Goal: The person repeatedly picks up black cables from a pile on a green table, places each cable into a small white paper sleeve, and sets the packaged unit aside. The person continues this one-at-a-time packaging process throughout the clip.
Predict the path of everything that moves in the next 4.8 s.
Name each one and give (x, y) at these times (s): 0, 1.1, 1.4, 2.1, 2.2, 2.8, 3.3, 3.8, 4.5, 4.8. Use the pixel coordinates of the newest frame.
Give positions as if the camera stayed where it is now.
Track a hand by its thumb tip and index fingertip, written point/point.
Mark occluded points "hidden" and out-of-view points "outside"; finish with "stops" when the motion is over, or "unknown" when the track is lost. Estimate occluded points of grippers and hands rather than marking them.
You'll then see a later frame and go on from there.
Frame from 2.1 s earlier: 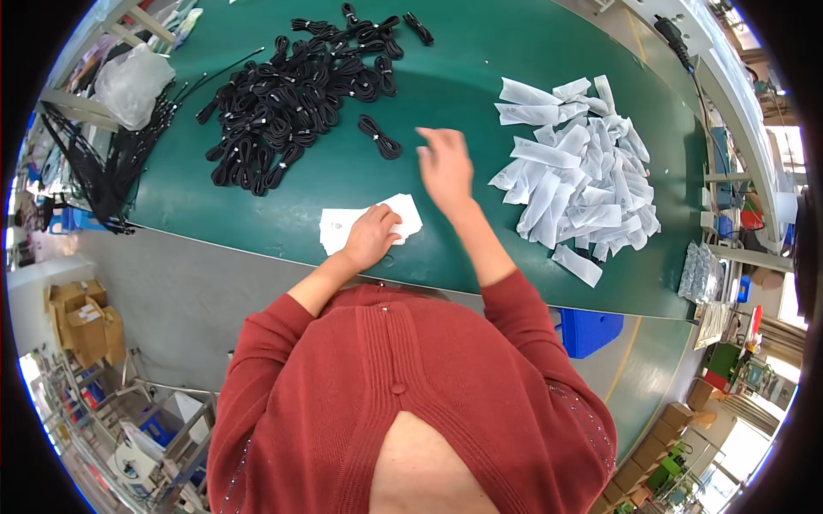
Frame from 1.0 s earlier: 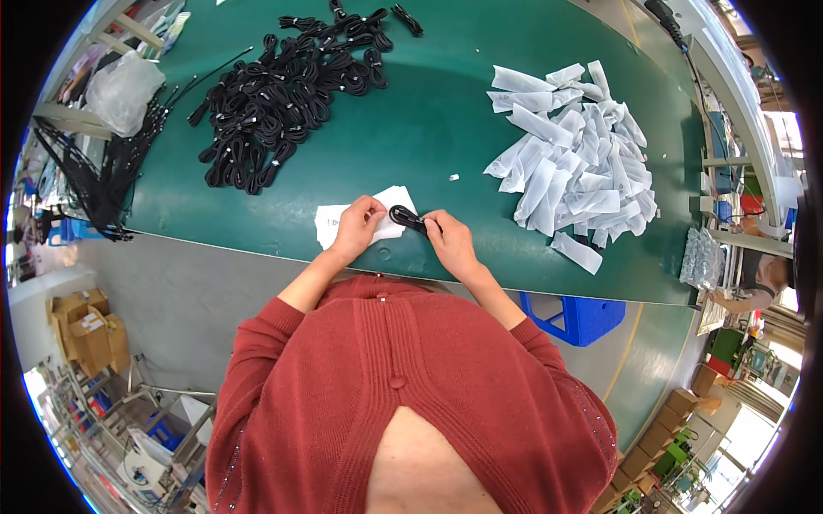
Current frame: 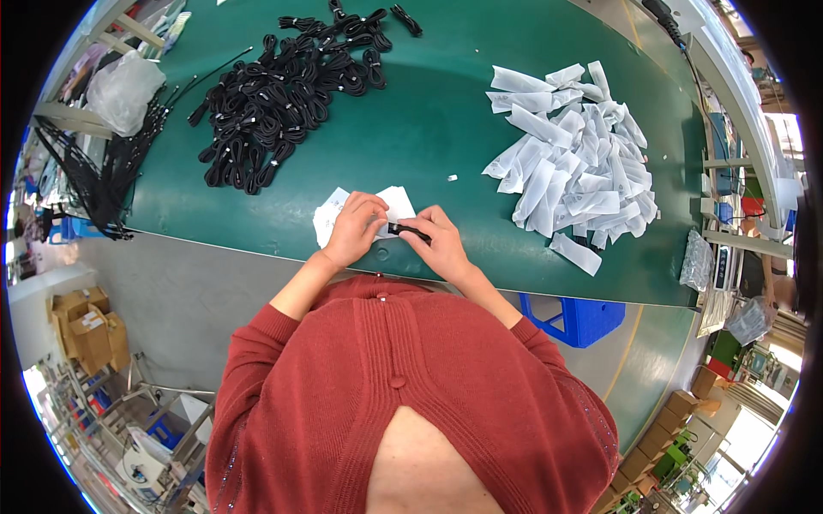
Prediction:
pile of coiled black cables: (285, 99) (285, 99) (285, 99) (296, 87) (304, 82) (339, 72) stops
coiled black cable: hidden hidden hidden hidden hidden (371, 166) (430, 202) (419, 216) (408, 231) (408, 223)
left hand: (382, 220)/(380, 217) (374, 238)/(379, 200) (370, 235)/(376, 200) (286, 139)/(260, 124) (305, 137)/(278, 120) (358, 199)/(355, 186) (391, 222)/(389, 214) (384, 213)/(382, 209) (383, 219)/(383, 216) (390, 216)/(389, 212)
right hand: (405, 237)/(404, 222) (460, 161)/(466, 144) (395, 214)/(398, 193) (407, 197)/(410, 174) (397, 192)/(396, 171) (385, 180)/(382, 160) (436, 217)/(437, 206) (427, 232)/(428, 216) (416, 230)/(411, 226) (410, 228)/(409, 212)

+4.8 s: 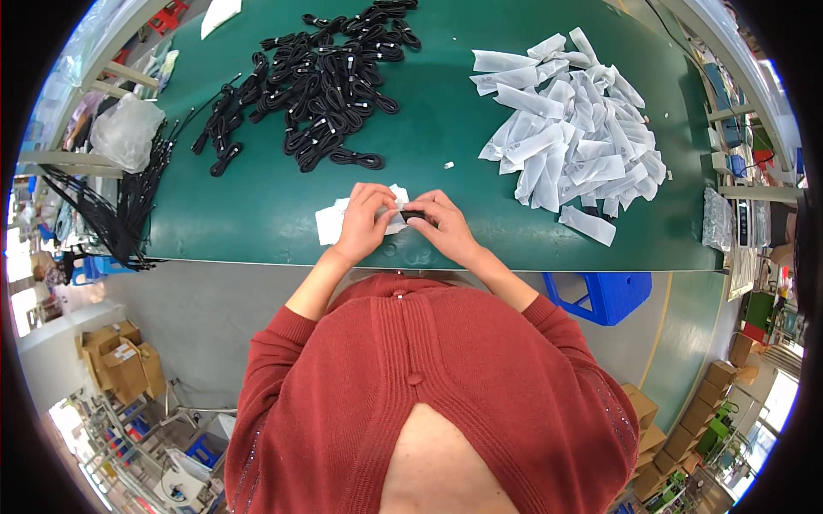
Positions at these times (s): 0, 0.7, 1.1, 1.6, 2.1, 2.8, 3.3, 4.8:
coiled black cable: (356, 158) (356, 158) (400, 151) (416, 216) (410, 229) hidden hidden hidden
coiled black cable: (319, 153) (319, 153) (319, 153) (319, 153) (319, 153) (319, 153) (341, 161) (414, 229)
white paper sleeve: (373, 212) (520, 154) (520, 154) (520, 154) (520, 154) hidden hidden hidden
white paper sleeve: hidden hidden hidden (364, 216) (366, 212) (525, 149) (510, 154) (510, 154)
right hand: (412, 220)/(409, 204) (418, 155)/(412, 133) (410, 160)/(408, 152) (438, 216)/(431, 213) (411, 236)/(403, 217) (496, 148)/(500, 129) (354, 163)/(354, 152) (419, 233)/(414, 229)

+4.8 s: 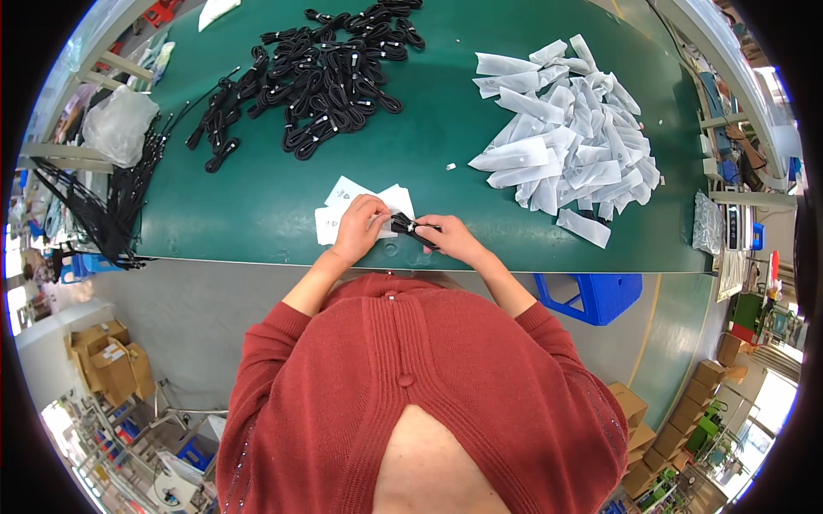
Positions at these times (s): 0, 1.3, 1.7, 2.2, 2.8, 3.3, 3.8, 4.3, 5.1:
coiled black cable: hidden hidden (353, 119) (417, 182) (422, 214) (415, 223) (415, 165) (400, 180) hidden
white paper sleeve: (356, 202) (475, 161) (472, 146) stops
white paper sleeve: hidden hidden hidden hidden (363, 217) (362, 209) (401, 181) (393, 202) (485, 113)
left hand: (385, 217)/(383, 212) (388, 228)/(388, 214) (390, 222)/(387, 220) (387, 218)/(384, 217) (383, 211)/(378, 209) (392, 221)/(391, 216) (400, 167)/(400, 167) (392, 160)/(404, 162) (396, 225)/(394, 218)
right hand: (419, 233)/(413, 229) (484, 140)/(488, 120) (347, 142)/(340, 129) (432, 183)/(422, 176) (431, 223)/(434, 210) (413, 231)/(415, 211) (413, 189)/(427, 151) (410, 192)/(407, 179) (380, 141)/(374, 119)

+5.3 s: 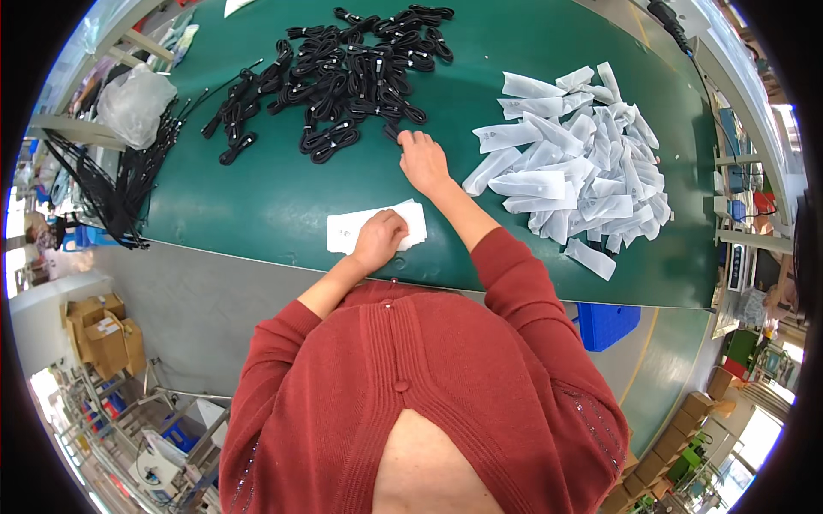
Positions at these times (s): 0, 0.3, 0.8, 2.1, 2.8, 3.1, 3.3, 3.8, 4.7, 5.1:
coiled black cable: (397, 136) (433, 194) (428, 241) hidden hidden hidden hidden hidden hidden hidden
coiled black cable: (336, 146) (336, 146) (336, 146) (336, 146) (425, 203) (426, 241) (427, 249) (419, 224) hidden hidden
coiled black cable: hidden hidden hidden (408, 111) (408, 111) (408, 111) (408, 111) (408, 111) (407, 111) (435, 204)
white paper sleeve: hidden hidden (372, 227) (485, 172) stops
white paper sleeve: hidden hidden hidden hidden hidden (374, 227) (372, 226) (400, 218) (490, 141) (490, 141)
right hand: (403, 154)/(404, 141) (438, 206)/(439, 192) (439, 246)/(431, 232) (390, 155)/(381, 135) (440, 217)/(437, 211) (442, 249)/(437, 243) (442, 244)/(432, 252) (427, 237)/(431, 214) (410, 139)/(408, 123) (442, 218)/(442, 201)

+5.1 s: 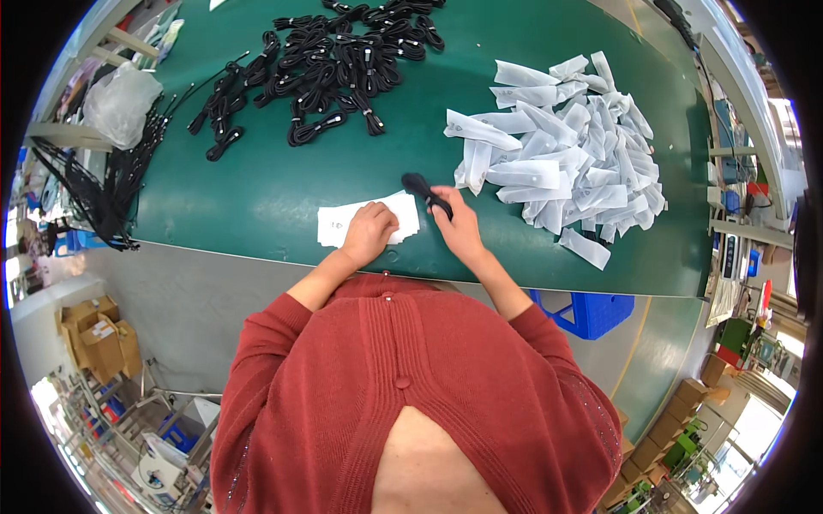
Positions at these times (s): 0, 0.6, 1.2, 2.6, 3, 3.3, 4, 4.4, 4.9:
pile of sleeved cables: (574, 152) (574, 152) (574, 152) (601, 153) (593, 156) stops
coiled black cable: (427, 194) (420, 231) (413, 215) hidden hidden hidden hidden hidden hidden
coiled black cable: (369, 116) (369, 116) (369, 116) (369, 116) (369, 116) (355, 114) (454, 192) (430, 213) (422, 237)
white paper sleeve: hidden (366, 218) (399, 221) hidden hidden hidden hidden hidden hidden
left hand: (394, 224)/(391, 223) (388, 218)/(384, 215) (398, 214)/(395, 213) (393, 233)/(392, 226) (365, 235)/(361, 228) (365, 237)/(362, 229) (393, 222)/(390, 219) (388, 219)/(385, 215) (396, 228)/(397, 225)
right hand: (435, 209)/(435, 191) (437, 242)/(429, 227) (423, 234)/(428, 207) (529, 152)/(536, 134) (485, 104)/(501, 95) (357, 131)/(363, 115) (451, 195)/(460, 184) (438, 218)/(445, 212) (428, 228)/(429, 234)

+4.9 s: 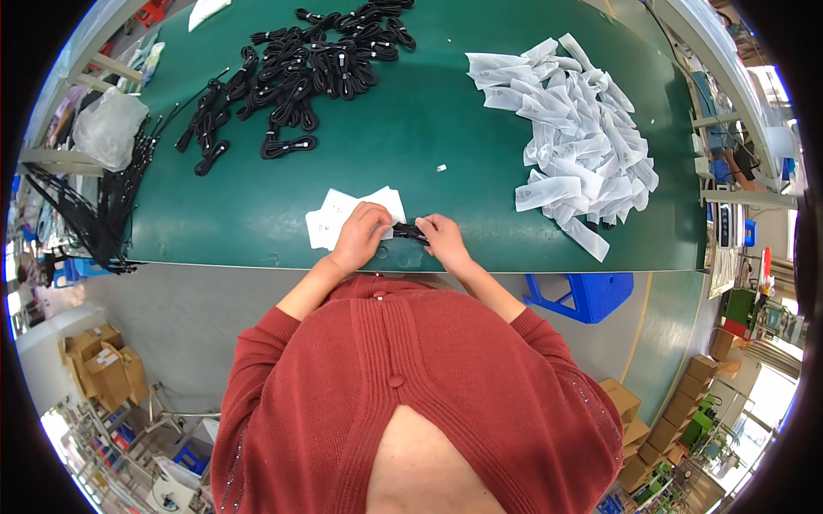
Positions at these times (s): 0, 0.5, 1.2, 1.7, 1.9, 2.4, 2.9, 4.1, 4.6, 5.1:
coiled black cable: (410, 233) (406, 211) hidden hidden hidden hidden hidden hidden hidden hidden
coiled black cable: (289, 146) (289, 146) (289, 146) (392, 159) (418, 202) (414, 233) (414, 194) hidden hidden hidden
coiled black cable: hidden hidden hidden (312, 114) (312, 114) (312, 114) (312, 114) (312, 114) (313, 116) (389, 154)
white paper sleeve: (355, 212) (392, 212) (525, 175) (525, 175) (525, 175) (525, 175) (525, 175) hidden hidden hidden
white paper sleeve: hidden hidden hidden hidden (356, 219) (357, 218) (396, 204) (516, 165) hidden hidden
left hand: (384, 226)/(385, 223) (394, 211)/(391, 209) (385, 223)/(383, 218) (382, 218)/(377, 216) (378, 217)/(374, 214) (382, 226)/(379, 222) (401, 198)/(399, 198) (380, 223)/(376, 212) stops
right hand: (416, 224)/(418, 230) (410, 210)/(407, 196) (320, 159)/(307, 147) (400, 175)/(405, 157) (429, 217)/(430, 200) (416, 238)/(416, 225) (403, 208)/(410, 173) (561, 169)/(559, 170) (329, 128)/(313, 108) (402, 162)/(404, 153)

